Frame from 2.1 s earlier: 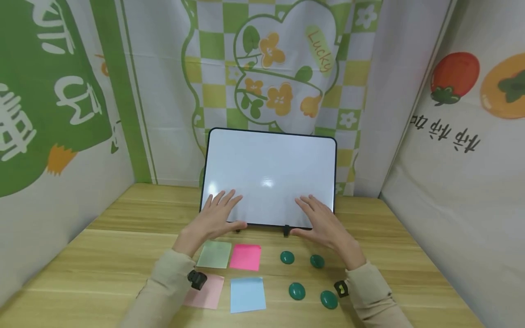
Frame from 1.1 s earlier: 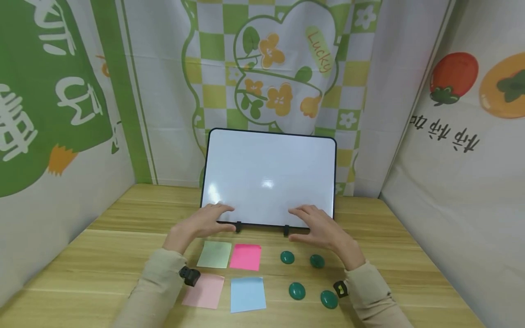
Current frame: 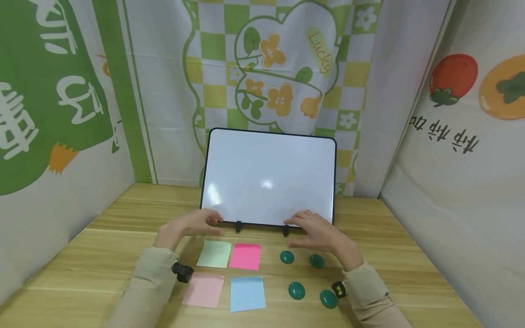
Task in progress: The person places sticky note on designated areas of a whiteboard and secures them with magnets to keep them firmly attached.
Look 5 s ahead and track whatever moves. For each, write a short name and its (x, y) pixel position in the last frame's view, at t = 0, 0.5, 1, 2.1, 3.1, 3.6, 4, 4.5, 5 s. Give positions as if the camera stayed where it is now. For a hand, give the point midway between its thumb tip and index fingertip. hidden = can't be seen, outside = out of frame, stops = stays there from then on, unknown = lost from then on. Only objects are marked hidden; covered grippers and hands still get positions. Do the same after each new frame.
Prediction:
left hand: (217, 226) (213, 232) (209, 237) (203, 242) (202, 243) (201, 244) (201, 243) (202, 242) (203, 237)
right hand: (279, 232) (278, 237) (278, 243) (279, 256) stops

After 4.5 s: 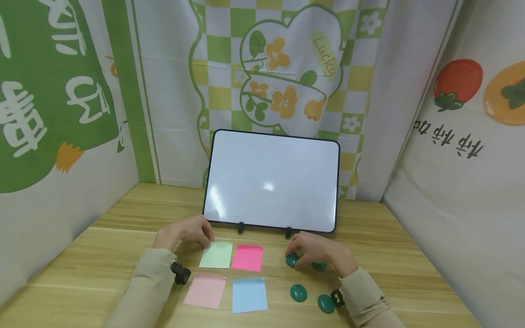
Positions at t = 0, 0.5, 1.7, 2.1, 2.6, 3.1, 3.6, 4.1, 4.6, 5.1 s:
light green sticky note: (217, 254) (217, 251) (223, 238) (226, 234) (226, 227) (228, 216) (233, 208) (235, 202) (235, 196) (235, 192)
round green magnet: (293, 260) (293, 260) (291, 250) (290, 247) (287, 241) (280, 233) (272, 224) (264, 214) (258, 205) (252, 196)
left hand: (205, 242) (206, 238) (210, 224) (212, 221) (212, 214) (215, 205) (219, 196) (222, 192) (223, 186) (224, 182)
right hand: (283, 260) (283, 259) (281, 252) (280, 249) (278, 242) (271, 235) (264, 226) (255, 216) (250, 207) (244, 198)

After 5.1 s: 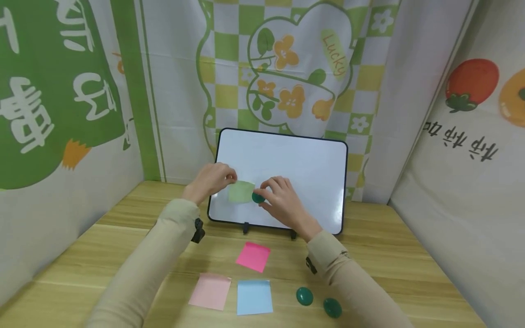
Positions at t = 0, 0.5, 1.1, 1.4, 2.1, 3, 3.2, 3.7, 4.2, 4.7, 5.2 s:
round green magnet: (258, 196) (255, 191) (251, 183) (248, 181) (245, 178) stops
right hand: (250, 198) (247, 193) (243, 185) (241, 183) (238, 179) (233, 179) (233, 179) (234, 178) (235, 182) (241, 189) (246, 195)

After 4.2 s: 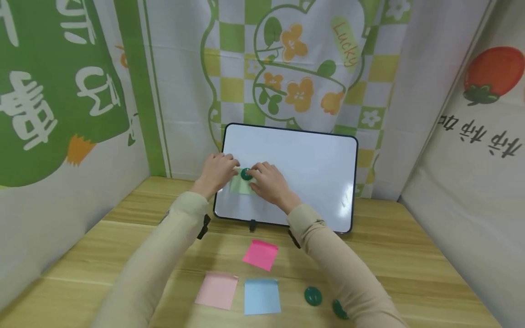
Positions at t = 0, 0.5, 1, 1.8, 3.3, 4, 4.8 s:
left hand: (232, 170) (231, 175) (231, 182) (230, 198) (225, 226) (229, 239) (225, 260)
right hand: (241, 178) (248, 187) (252, 192) (263, 205) (281, 231) (291, 244) (295, 261)

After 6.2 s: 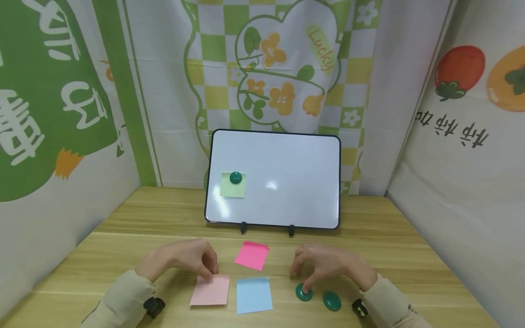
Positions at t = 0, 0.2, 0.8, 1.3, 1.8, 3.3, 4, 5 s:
pale pink sticky note: (210, 290) (211, 287) (211, 287) (210, 288) (210, 288) (212, 273) (218, 264) (242, 238)
round green magnet: (304, 292) (304, 291) (302, 287) (302, 287) (301, 286) (296, 272) (295, 265) (291, 245)
left hand: (207, 274) (206, 274) (207, 274) (206, 274) (206, 274) (205, 259) (211, 248) (234, 224)
right hand: (288, 280) (290, 284) (290, 285) (291, 286) (291, 285) (285, 271) (285, 264) (281, 245)

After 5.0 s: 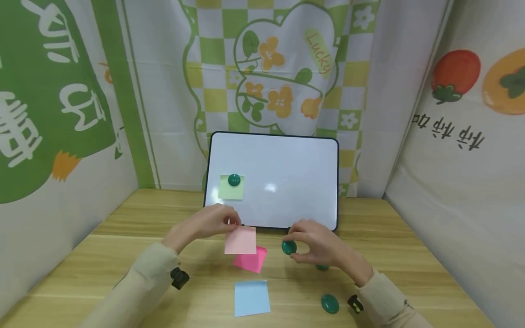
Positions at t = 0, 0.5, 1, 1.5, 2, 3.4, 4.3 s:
pale pink sticky note: (240, 241) (250, 227) (256, 218) (260, 206) (261, 200) (258, 190) (257, 190)
round green magnet: (289, 247) (285, 231) (279, 223) (276, 211) (274, 201) (264, 185) (262, 182)
left hand: (232, 226) (240, 214) (246, 206) (249, 195) (249, 190) (252, 177) (252, 176)
right hand: (279, 247) (275, 231) (270, 222) (267, 211) (264, 202) (256, 183) (256, 180)

